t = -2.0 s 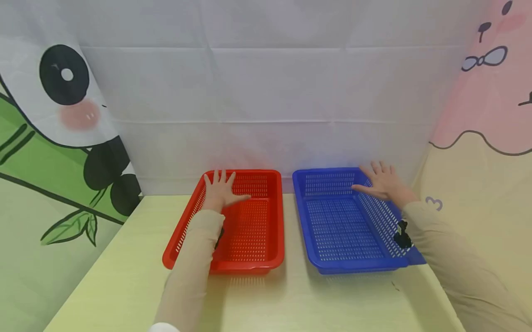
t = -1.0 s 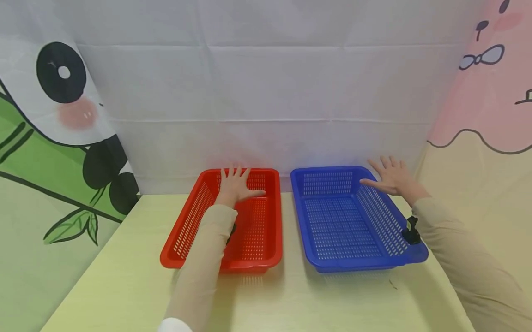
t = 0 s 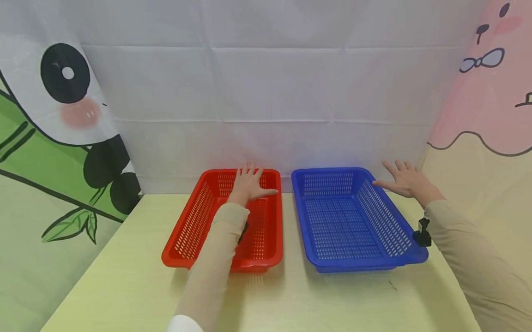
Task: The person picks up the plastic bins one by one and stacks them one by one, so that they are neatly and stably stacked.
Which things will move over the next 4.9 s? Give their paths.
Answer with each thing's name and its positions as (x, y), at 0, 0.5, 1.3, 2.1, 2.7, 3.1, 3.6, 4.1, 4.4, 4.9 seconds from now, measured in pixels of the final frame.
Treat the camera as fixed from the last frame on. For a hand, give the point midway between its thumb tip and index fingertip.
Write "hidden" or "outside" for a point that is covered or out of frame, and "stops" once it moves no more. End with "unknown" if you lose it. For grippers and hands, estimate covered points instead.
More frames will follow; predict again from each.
left hand: (261, 178) (269, 177) (278, 180) (286, 182) (288, 183) (290, 188) (293, 193) (292, 199) (292, 202) (292, 203)
right hand: (371, 173) (373, 172) (373, 176) (374, 178) (373, 180) (373, 186) (377, 193) (379, 199) (382, 202) (380, 206)

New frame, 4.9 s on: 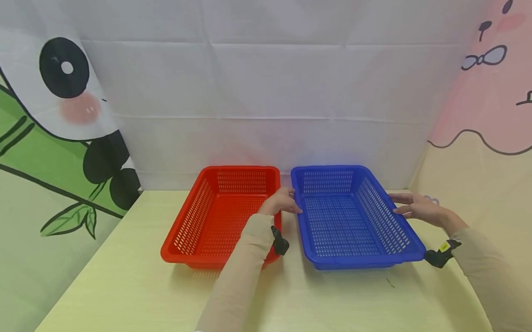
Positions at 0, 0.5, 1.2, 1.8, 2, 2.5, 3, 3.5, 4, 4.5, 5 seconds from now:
blue plastic basket: (347, 216) (347, 216) (350, 211) (341, 201) (336, 197) (324, 191) (309, 188) (293, 188) (274, 189) (255, 189) (259, 189)
left hand: (291, 201) (291, 201) (291, 195) (280, 183) (274, 179) (261, 170) (246, 166) (232, 166) (215, 168) (199, 168) (200, 169)
right hand: (380, 204) (381, 203) (384, 198) (377, 187) (373, 183) (364, 177) (350, 172) (337, 172) (322, 174) (306, 176) (308, 175)

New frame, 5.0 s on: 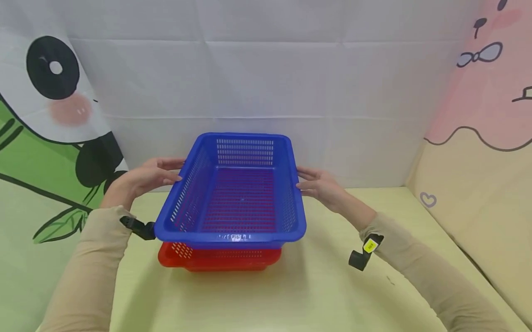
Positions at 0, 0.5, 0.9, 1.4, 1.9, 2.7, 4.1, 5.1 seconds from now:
blue plastic basket: (238, 190) (229, 191) (228, 196) (228, 202) (228, 205) (228, 210) (229, 214) (228, 215)
left hand: (179, 169) (173, 172) (172, 178) (174, 184) (176, 188) (176, 193) (176, 201) unknown
right hand: (288, 176) (280, 178) (276, 183) (274, 188) (273, 191) (271, 196) (271, 201) unknown

